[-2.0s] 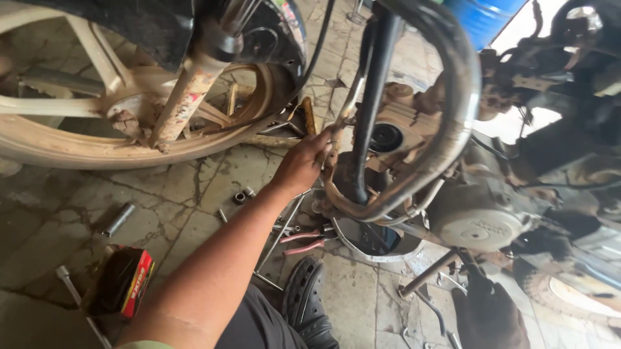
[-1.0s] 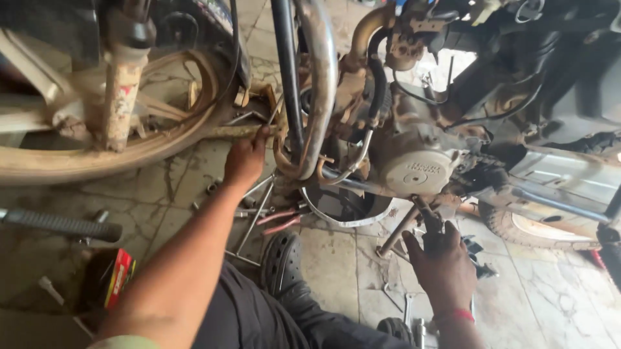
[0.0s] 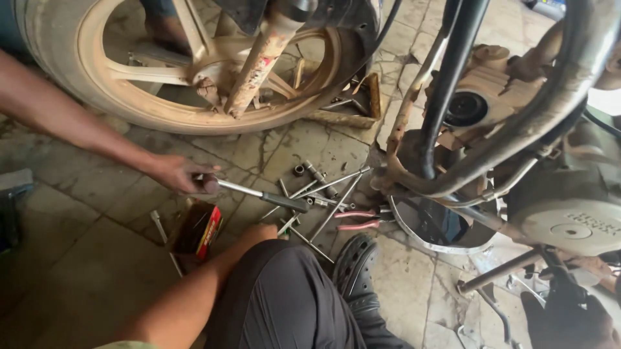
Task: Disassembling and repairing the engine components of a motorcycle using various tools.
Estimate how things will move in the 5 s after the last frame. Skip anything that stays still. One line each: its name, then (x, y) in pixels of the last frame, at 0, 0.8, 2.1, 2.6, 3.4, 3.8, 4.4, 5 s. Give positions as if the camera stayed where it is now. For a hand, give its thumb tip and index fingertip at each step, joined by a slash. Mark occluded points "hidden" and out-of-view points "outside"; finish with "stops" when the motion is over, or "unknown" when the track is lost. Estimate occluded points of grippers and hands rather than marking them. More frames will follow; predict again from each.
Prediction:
red-tipped mallet with black grip: (250, 192) (293, 224) hidden hidden outside outside outside outside
left hand: (287, 232)/(275, 228) (322, 235)/(338, 228) (586, 189)/(582, 204) (588, 193)/(580, 210) (617, 190)/(553, 194) outside/(588, 185) outside/(588, 185) outside/(589, 182)
right hand: (558, 297)/(588, 273) (500, 328)/(550, 293) unknown

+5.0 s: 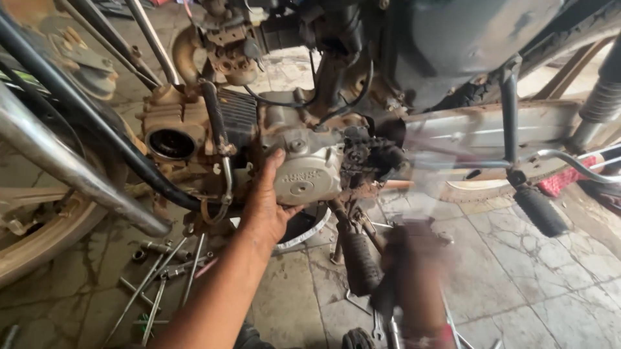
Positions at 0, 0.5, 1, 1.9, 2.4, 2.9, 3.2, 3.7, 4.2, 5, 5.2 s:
red-tipped mallet with black grip: (415, 223) (382, 217) (461, 167) (400, 158) (434, 226) (388, 225) (378, 224) (396, 214) (380, 185) (426, 203) (380, 220)
right hand: (406, 223)/(401, 221) (383, 231)/(380, 210) (457, 210)/(475, 158) (411, 192)/(413, 145) (431, 230)/(431, 208) (398, 233)/(387, 219) (388, 232)/(379, 220) (393, 224)/(395, 202) (432, 197)/(418, 166) (437, 214)/(430, 194) (404, 216)/(397, 217)

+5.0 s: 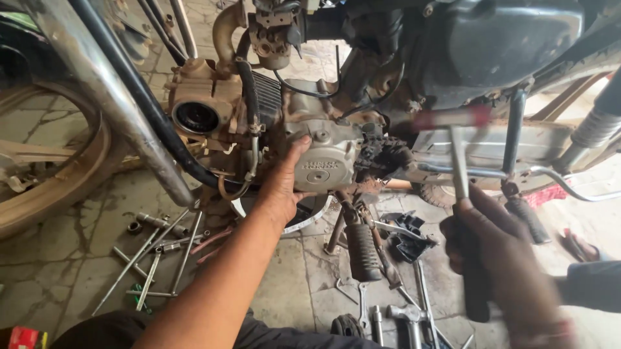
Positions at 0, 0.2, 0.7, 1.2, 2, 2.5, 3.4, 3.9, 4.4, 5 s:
red-tipped mallet with black grip: (463, 194) (411, 208) (457, 234) (433, 335) (433, 335) (433, 335) (433, 335) (433, 335) (429, 276) (424, 205)
right hand: (462, 207)/(453, 189) (426, 208)/(418, 208) (449, 249)/(440, 243) (459, 275)/(473, 262) (311, 135)/(366, 138) (311, 136)/(364, 142) (326, 145)/(373, 144) outside unknown

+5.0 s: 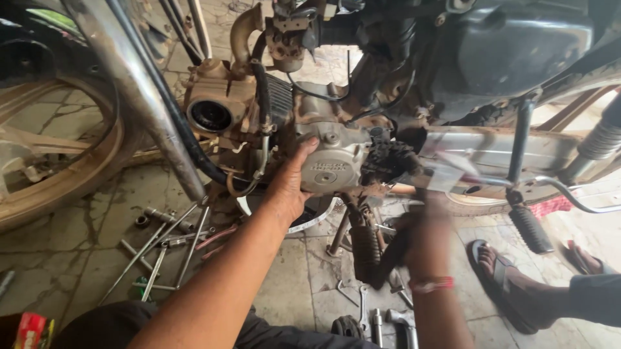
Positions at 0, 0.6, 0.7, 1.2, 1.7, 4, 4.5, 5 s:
red-tipped mallet with black grip: (427, 208) (418, 193) (459, 185) (422, 160) (414, 161) hidden hidden (486, 268)
green-handled screwdriver with yellow shaft: (143, 289) (143, 289) (143, 289) (143, 289) (143, 289) (143, 289) (42, 248) (168, 265)
left hand: (311, 145)/(319, 147) (307, 145)/(315, 147) (308, 146)/(315, 148) (311, 148)/(320, 152) (308, 149)/(317, 153) (151, 292)/(141, 299) (23, 244)/(30, 247) (137, 224)/(148, 212)
right hand: (432, 196)/(415, 196) (418, 200)/(412, 198) (457, 200)/(455, 184) (444, 169)/(437, 151) (448, 166)/(441, 148) unknown

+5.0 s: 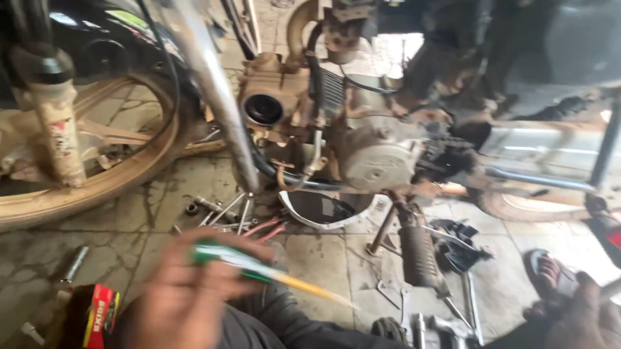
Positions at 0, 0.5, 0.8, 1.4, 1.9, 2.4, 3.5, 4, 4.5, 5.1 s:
red-tipped mallet with black grip: (606, 296) outside outside outside outside outside outside outside (564, 207) (588, 277)
green-handled screwdriver with yellow shaft: (272, 274) (437, 49) (434, 60) (429, 64) (414, 47) (413, 58) (426, 57) (433, 25) (461, 19) (437, 2)
left hand: (202, 213)/(211, 202) outside (435, 16)/outside (422, 33)/(403, 12) outside (414, 7)/(409, 17) outside/(460, 19) outside (521, 3)/outside outside
right hand: (615, 270)/(600, 263) outside/(603, 285) outside/(606, 283) (620, 303)/(598, 285) (617, 303)/(595, 283) (618, 295)/(601, 278) (592, 294)/(572, 276) (577, 291)/(558, 278) (510, 201)/(494, 200) (557, 286)/(569, 287)

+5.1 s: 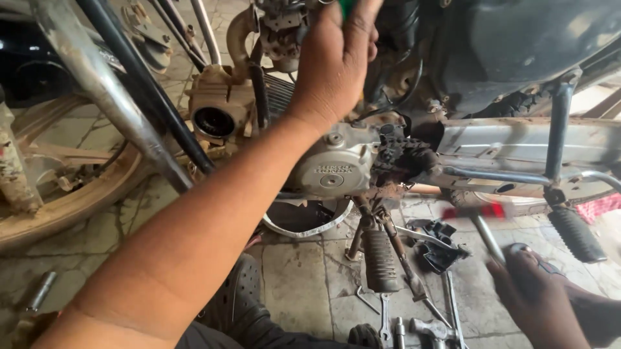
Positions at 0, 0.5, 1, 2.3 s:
red-tipped mallet with black grip: (499, 260) (423, 343) hidden hidden
green-handled screwdriver with yellow shaft: (349, 19) (332, 284) (292, 275) (292, 275)
left hand: (371, 8)/(376, 14) (350, 309)/(349, 286) (314, 226)/(311, 236) (287, 157)/(308, 153)

